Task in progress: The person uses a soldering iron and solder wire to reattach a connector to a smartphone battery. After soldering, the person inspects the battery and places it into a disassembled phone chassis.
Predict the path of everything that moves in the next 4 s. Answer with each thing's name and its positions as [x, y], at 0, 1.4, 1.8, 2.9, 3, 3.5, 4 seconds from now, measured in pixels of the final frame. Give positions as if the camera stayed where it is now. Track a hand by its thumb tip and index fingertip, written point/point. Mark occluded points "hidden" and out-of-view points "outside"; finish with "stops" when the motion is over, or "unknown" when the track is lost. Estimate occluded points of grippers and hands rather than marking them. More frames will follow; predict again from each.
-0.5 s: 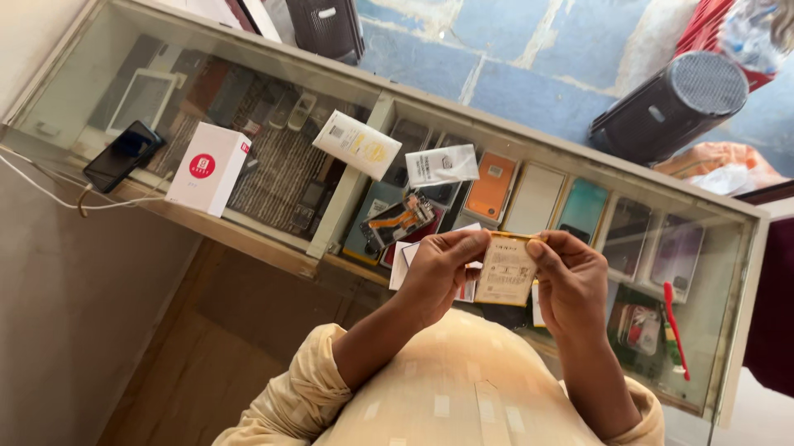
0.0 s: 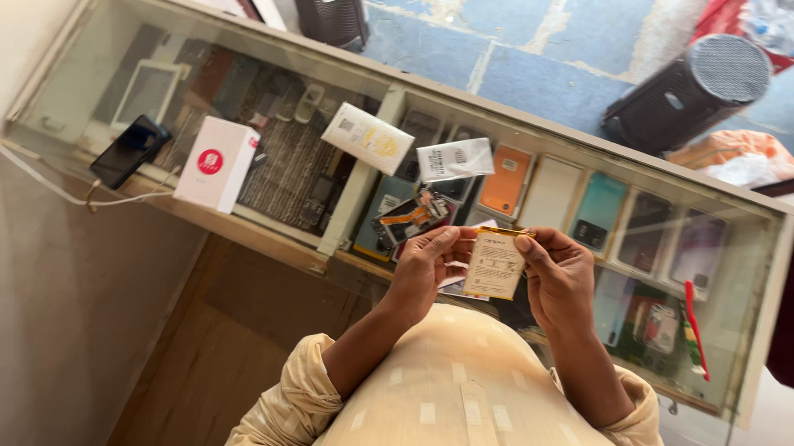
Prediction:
yellow-edged OPPO battery: [495, 263] [517, 269] [507, 287] [530, 274] [519, 285] [518, 271] [515, 255]
disassembled phone chassis: [413, 217] [428, 223] [485, 320] [523, 249] [541, 265] [548, 247] [563, 214]
left hand: [450, 230]/[473, 237] [441, 245]/[417, 216] [460, 246]/[476, 232] [477, 250]/[493, 222] [485, 255]/[501, 230] [501, 247]/[512, 231] [493, 232]/[510, 218]
right hand: [528, 242]/[524, 235] [553, 257]/[553, 251] [543, 267]/[546, 257] [559, 250]/[564, 241] [543, 259]/[548, 249] [542, 243]/[545, 234] [538, 234]/[555, 216]

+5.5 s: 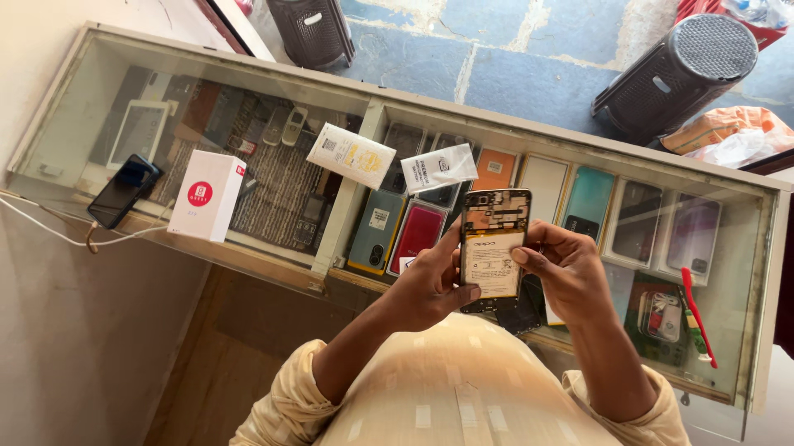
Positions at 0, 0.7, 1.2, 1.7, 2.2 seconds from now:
yellow-edged OPPO battery: [493, 264] [508, 250] [502, 250] [506, 249] [481, 272]
disassembled phone chassis: [494, 251] [512, 237] [505, 237] [509, 236] [484, 254]
left hand: [478, 290]/[473, 212] [491, 273]/[487, 233] [489, 270]/[494, 254] [493, 268]/[498, 250] [483, 232]/[485, 233]
right hand: [520, 255]/[514, 249] [533, 241]/[524, 236] [527, 232]/[514, 221] [532, 230]/[519, 221] [508, 256]/[498, 241]

